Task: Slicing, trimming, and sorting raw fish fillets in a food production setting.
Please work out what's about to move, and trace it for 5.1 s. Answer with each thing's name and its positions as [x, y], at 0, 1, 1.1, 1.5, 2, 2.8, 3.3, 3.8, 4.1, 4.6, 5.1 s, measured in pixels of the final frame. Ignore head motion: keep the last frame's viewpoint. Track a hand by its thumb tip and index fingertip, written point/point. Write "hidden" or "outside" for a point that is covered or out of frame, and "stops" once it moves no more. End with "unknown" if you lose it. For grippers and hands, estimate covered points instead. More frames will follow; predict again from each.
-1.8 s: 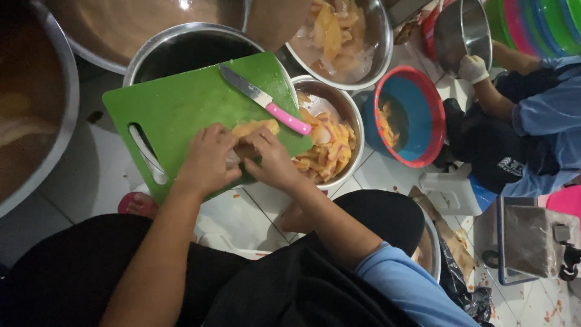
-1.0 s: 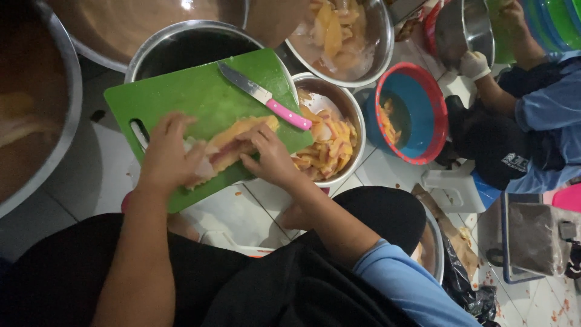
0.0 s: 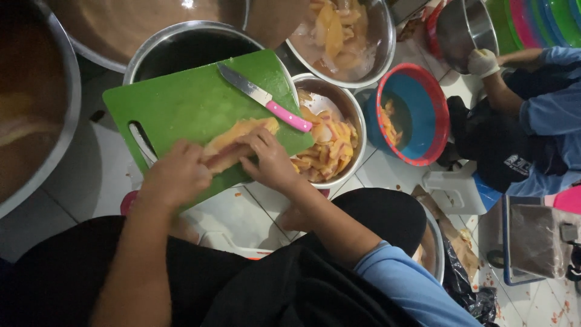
pink-handled knife: [265, 100] [265, 100] [265, 100] [272, 97] [277, 154] [275, 166] [274, 162] [269, 158] [270, 163] [274, 159] [251, 176]
orange fish fillet with red stripe: [230, 148] [230, 149] [230, 152] [238, 146] [237, 155] [237, 155] [237, 155] [244, 149] [243, 147] [233, 141] [233, 146]
cluster of translucent ice shards: hidden hidden hidden [165, 176] [179, 171] [202, 162] [187, 160] [170, 156] stops
left hand: [203, 179]/[197, 162] [200, 164]/[196, 145] [192, 155]/[187, 132] [232, 161]/[221, 143] [218, 144]/[205, 134] [205, 129]/[200, 122] [226, 136]/[212, 129] [259, 159]/[234, 131] [260, 157]/[234, 134] [234, 134]/[210, 113] [223, 169]/[204, 158]
right hand: [243, 158]/[239, 141] [243, 160]/[241, 144] [245, 160]/[243, 144] [286, 120]/[287, 101] [283, 173]/[289, 167] [282, 181]/[289, 177] [280, 180]/[289, 175] [270, 176]/[281, 173] [277, 182]/[282, 178] [275, 175]/[288, 171] [260, 190]/[269, 186]

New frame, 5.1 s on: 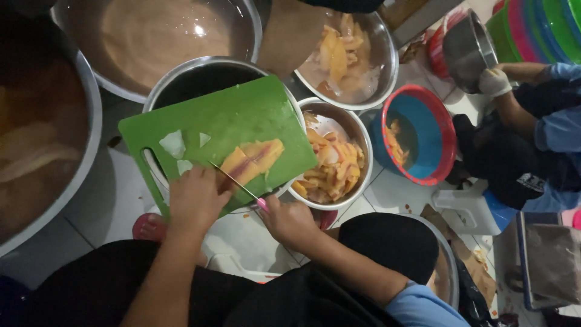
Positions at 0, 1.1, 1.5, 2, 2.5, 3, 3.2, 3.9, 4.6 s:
pink-handled knife: [255, 198] [280, 128] stops
green cutting board: [217, 147] [217, 147] [217, 147] [217, 147] [217, 147] [217, 147] [217, 147] [217, 147] [206, 142]
orange fish fillet with red stripe: [239, 170] [239, 167] [238, 166] [239, 163] [241, 162] [249, 157] [249, 157] [263, 161] [342, 150]
left hand: [228, 191]/[211, 181] [229, 203]/[216, 186] [228, 199]/[217, 196] [229, 171]/[223, 181] [238, 166]/[220, 164] [246, 168]/[231, 166] [247, 157]/[233, 162] [231, 141]/[245, 143] [265, 162]/[258, 144]
right hand: [264, 212]/[272, 208] [280, 146]/[288, 132] [254, 168]/[257, 140] [253, 161]/[257, 143] [262, 168]/[275, 161] [253, 161]/[257, 145] [259, 162]/[261, 153] [269, 165]/[272, 136] [356, 148]/[341, 138]

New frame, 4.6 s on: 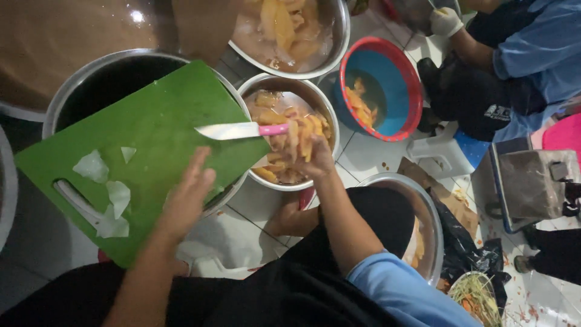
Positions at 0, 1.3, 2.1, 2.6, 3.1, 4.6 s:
pink-handled knife: [252, 130] hidden [219, 172] [236, 167] [227, 202] [249, 171]
green cutting board: [145, 159] [148, 160] [164, 155] [168, 155] [164, 151] [169, 136]
orange fish fillet with red stripe: [301, 138] [278, 110] hidden hidden hidden hidden
broad translucent ice shard: [92, 166] [92, 166] [148, 148] [154, 145] [154, 145] hidden
left hand: [212, 171]/[206, 150] [228, 181]/[210, 150] [201, 183]/[162, 154] [177, 211]/[118, 182] [211, 203]/[151, 154] [179, 206]/[129, 152]
right hand: [316, 133]/[299, 124] [254, 144]/[260, 142] [204, 182]/[200, 165] [248, 191]/[241, 182] [248, 248]/[237, 226] [265, 166]/[252, 161]

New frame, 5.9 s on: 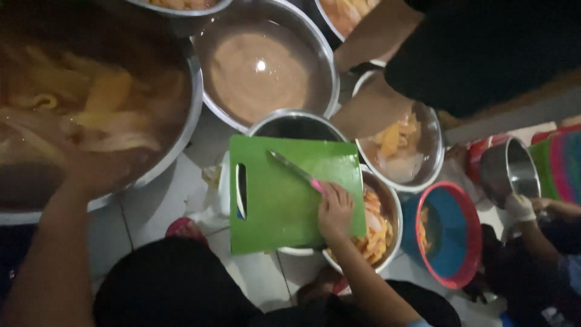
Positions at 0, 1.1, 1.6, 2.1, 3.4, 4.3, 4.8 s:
pink-handled knife: [311, 181] [320, 182] [315, 173] [308, 171] [341, 201] [318, 215] [311, 213]
green cutting board: [296, 193] [292, 181] stops
pale yellow fish fillet: hidden [59, 97] [56, 103] [116, 115] [299, 184] [302, 188] [300, 182]
left hand: [142, 159]/[131, 151] [75, 97]/[57, 85] [68, 126]/[59, 94] [117, 126]/[110, 113] [287, 185]/[282, 164] [277, 177]/[274, 168] [293, 198]/[285, 176]
right hand: [323, 196]/[323, 184] [328, 200]/[330, 187] [322, 190]/[324, 176] [321, 189]/[321, 175] [343, 227]/[340, 220] [323, 238]/[323, 218] [321, 237]/[317, 220]

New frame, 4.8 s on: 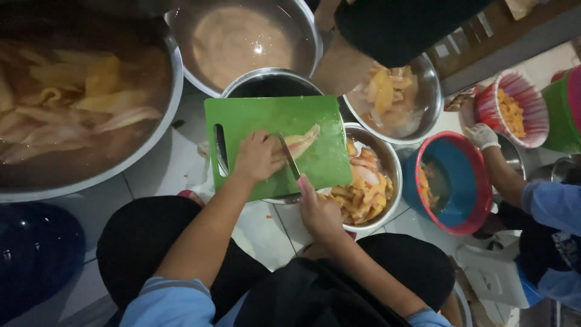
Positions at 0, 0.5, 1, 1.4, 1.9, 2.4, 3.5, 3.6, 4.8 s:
pink-handled knife: [298, 177] [300, 169] [339, 147] [342, 127] stops
green cutting board: [277, 147] [277, 147] [277, 147] [277, 147] [273, 147] [280, 140] [278, 141] [276, 146] [293, 134]
pale yellow fish fillet: [289, 147] [292, 147] [289, 148] [292, 152] [280, 169] [269, 168] [396, 178] [389, 183] hidden
left hand: [283, 164]/[274, 142] [285, 165]/[276, 141] [282, 169]/[274, 151] [283, 173]/[270, 156] [272, 166]/[253, 143] [261, 146]/[248, 131] [239, 134]/[231, 117] [231, 136]/[223, 120] [126, 130]/[117, 117]
right hand: [309, 201]/[305, 184] [307, 193]/[302, 169] [337, 173]/[340, 153] [294, 154]/[295, 136] [301, 172]/[302, 159] [266, 178]/[272, 161] [396, 170]/[391, 169] [389, 176]/[388, 174] [311, 137]/[316, 121]

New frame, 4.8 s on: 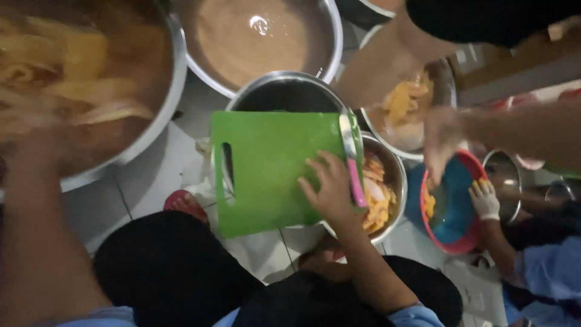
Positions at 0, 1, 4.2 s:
left hand: [91, 154]/[82, 137] [127, 114]/[118, 105] unknown
right hand: [303, 180]/[310, 163] [271, 183]/[281, 158] [275, 179]/[286, 155]

